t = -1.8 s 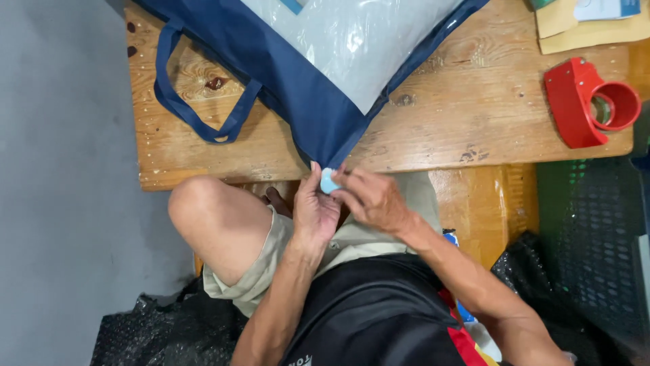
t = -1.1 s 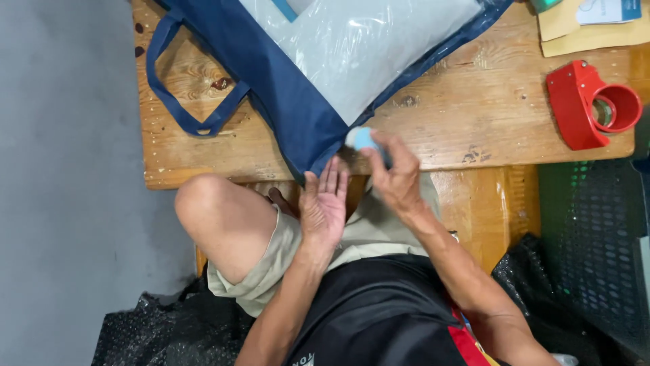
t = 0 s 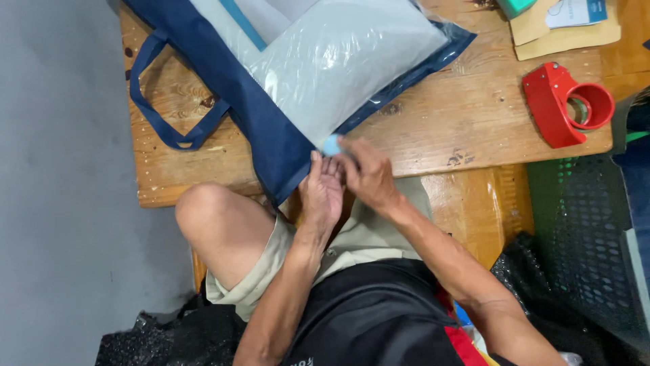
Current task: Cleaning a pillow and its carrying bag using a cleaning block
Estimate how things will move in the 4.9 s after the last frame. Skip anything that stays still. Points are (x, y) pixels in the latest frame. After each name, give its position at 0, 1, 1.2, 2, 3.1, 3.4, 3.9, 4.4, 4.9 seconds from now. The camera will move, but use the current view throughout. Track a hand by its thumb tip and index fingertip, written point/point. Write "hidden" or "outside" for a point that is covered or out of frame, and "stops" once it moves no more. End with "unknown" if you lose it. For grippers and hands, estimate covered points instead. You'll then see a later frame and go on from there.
navy carrying bag with pillow: (289, 61) (286, 47) (283, 51) (276, 45) (268, 47) (269, 44) (270, 40) (278, 42) (295, 28)
small light blue brush: (339, 149) (379, 125) (383, 118) (418, 106) (443, 120) (434, 126) (452, 119) (417, 119) (400, 104)
left hand: (317, 149)/(326, 146) (326, 144)/(338, 145) (335, 134)/(345, 135) (360, 122)/(369, 124) (414, 110)/(420, 108) (412, 120)/(414, 115) (406, 128)/(407, 129) (277, 198)/(235, 200) (259, 160)/(204, 110)
right hand: (337, 156)/(337, 145) (374, 128)/(381, 115) (379, 120)/(384, 110) (412, 109)/(417, 99) (439, 124)/(443, 116) (426, 135)/(432, 124) (448, 125)/(451, 115) (403, 121)/(410, 120) (361, 117)/(358, 110)

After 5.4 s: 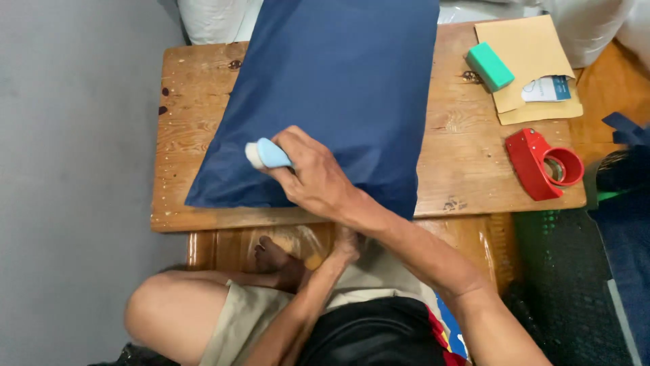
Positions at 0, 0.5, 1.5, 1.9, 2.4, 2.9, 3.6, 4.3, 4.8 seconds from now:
navy carrying bag with pillow: (335, 91) (329, 89) (319, 90) (325, 97) (322, 99) (308, 119) (320, 113) (315, 102) (309, 104)
small light blue brush: (274, 156) (403, 138) (403, 120) (472, 88) (502, 69) stops
green cleaning block: (490, 66) (490, 66) (490, 66) (490, 66) (490, 58) (475, 79) (516, 49) outside (412, 20)
left hand: (366, 205)/(359, 186) (352, 170)/(363, 165) (257, 200)/(244, 203) (295, 239)/(278, 223) (277, 156)/(265, 145) (305, 207)/(296, 201) (403, 163)/(402, 171) (364, 112)/(325, 59) (367, 132)/(326, 78)
right hand: (261, 162)/(272, 152) (382, 140)/(402, 136) (406, 126)/(404, 115) (458, 95)/(483, 82) (485, 70)/(501, 62) (455, 96)/(490, 85) (477, 64)/(512, 55) outside (416, 25)/(420, 25)

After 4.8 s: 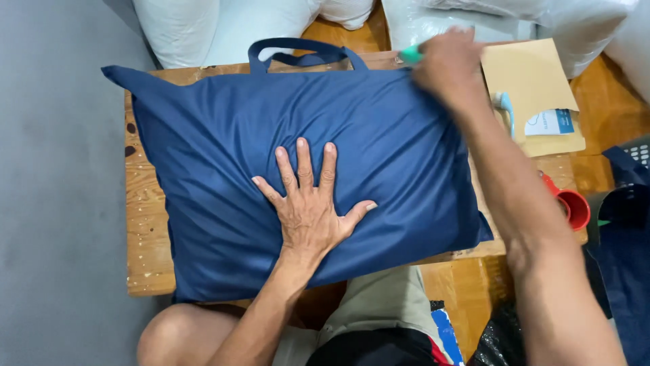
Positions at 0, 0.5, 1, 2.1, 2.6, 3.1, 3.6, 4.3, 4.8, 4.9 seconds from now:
navy carrying bag with pillow: (310, 173) (312, 166) (326, 162) (320, 163) (316, 170) (324, 164) (326, 156) (328, 156) (324, 156) (322, 157)
green cleaning block: (414, 55) (337, 118) (481, 37) (416, 17) (396, 58) (398, 59) (336, 135) (454, 59) (443, 102) (446, 107)
left hand: (377, 203)/(330, 146) (373, 192)/(327, 134) (343, 146)/(313, 90) (314, 150)/(278, 94) (317, 156)/(274, 105) (317, 155)/(275, 104) (312, 150)/(270, 101) (313, 141)/(273, 85) (333, 176)/(296, 113) (334, 175)/(296, 112)
right hand: (420, 64)/(423, 62) (339, 134)/(331, 111) (473, 49)/(490, 22) (407, 29)/(419, 2) (408, 57)/(411, 53) (414, 68)/(412, 62) (344, 161)/(326, 132) (439, 75)/(462, 46) (436, 119)/(446, 98) (444, 119)/(449, 104)

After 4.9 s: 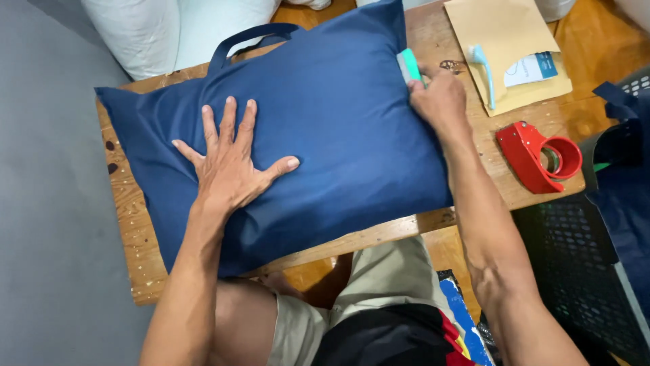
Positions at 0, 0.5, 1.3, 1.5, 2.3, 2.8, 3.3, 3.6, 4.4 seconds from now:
navy carrying bag with pillow: (284, 142) (292, 140) (289, 147) (293, 143) (298, 151) (296, 151) stops
green cleaning block: (410, 68) (278, 152) (434, 70) (275, 161) (442, 103) (339, 146) (431, 124) (409, 131) (420, 132)
left hand: (296, 158)/(250, 102) (251, 131)/(245, 102) (279, 148)/(229, 96) (290, 199)/(244, 121) (301, 205)/(243, 125) (295, 217)/(246, 136) (299, 217)/(250, 137) (299, 223)/(255, 146) (302, 234)/(256, 149)
right hand: (413, 82)/(417, 65) (290, 182)/(274, 147) (430, 88)/(444, 56) (287, 187)/(272, 167) (444, 115)/(451, 93) (348, 173)/(341, 143) (431, 137)/(434, 120) (404, 158)/(425, 128) (418, 149)/(430, 122)

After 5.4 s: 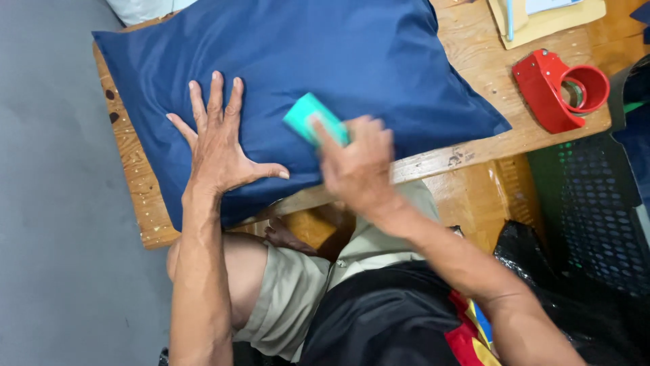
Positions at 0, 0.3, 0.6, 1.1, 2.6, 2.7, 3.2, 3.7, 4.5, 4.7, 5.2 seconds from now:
green cleaning block: (316, 121) (437, 76) (456, 79) (289, 150) (452, 124) (458, 135) (461, 114) (437, 58) (461, 96) (495, 144) (492, 141)
left hand: (291, 178)/(237, 82) (292, 179)/(241, 82) (292, 179)/(240, 83) (292, 192)/(248, 100) (300, 190)/(256, 102) (300, 189)/(261, 97) (404, 101)/(385, 34) (405, 115)/(387, 41) stops
right hand: (327, 149)/(318, 118) (436, 92)/(447, 62) (462, 92)/(465, 70) (295, 173)/(280, 147) (441, 143)/(475, 96) (452, 145)/(485, 101) (446, 133)/(464, 97) (428, 77)/(439, 39) (456, 116)/(456, 92) (486, 166)/(487, 142) (472, 162)/(499, 126)

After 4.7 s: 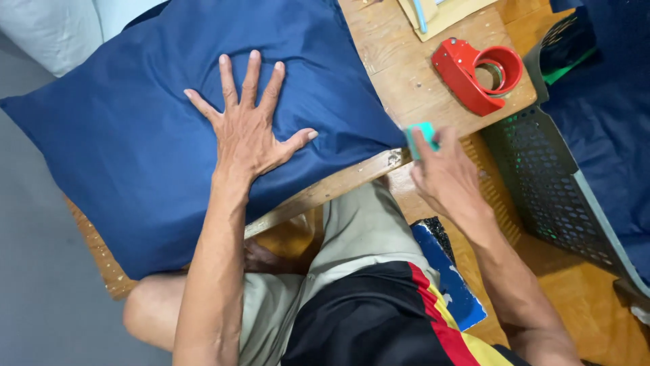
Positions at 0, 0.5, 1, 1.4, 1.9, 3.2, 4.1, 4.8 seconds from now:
navy carrying bag with pillow: (208, 127) (212, 128) (208, 120) (205, 124) (205, 129) (169, 155) (191, 133) (172, 155)
green cleaning block: (420, 139) (419, 136) (354, 105) (280, 12) (120, 209) (214, 158) (230, 228) (212, 224)
left hand: (317, 131)/(282, 63) (317, 131)/(284, 63) (75, 191)/(62, 201) (100, 219)/(125, 213) (115, 224)/(139, 226) (112, 218)/(40, 210) (226, 145)/(162, 84) (129, 155)/(115, 121)
right hand: (416, 162)/(414, 138) (409, 157)/(419, 122) (353, 123)/(369, 84) (285, 42)/(282, 2) (169, 207)/(126, 191) (243, 169)/(224, 139) (247, 236)/(232, 215) (242, 218)/(211, 210)

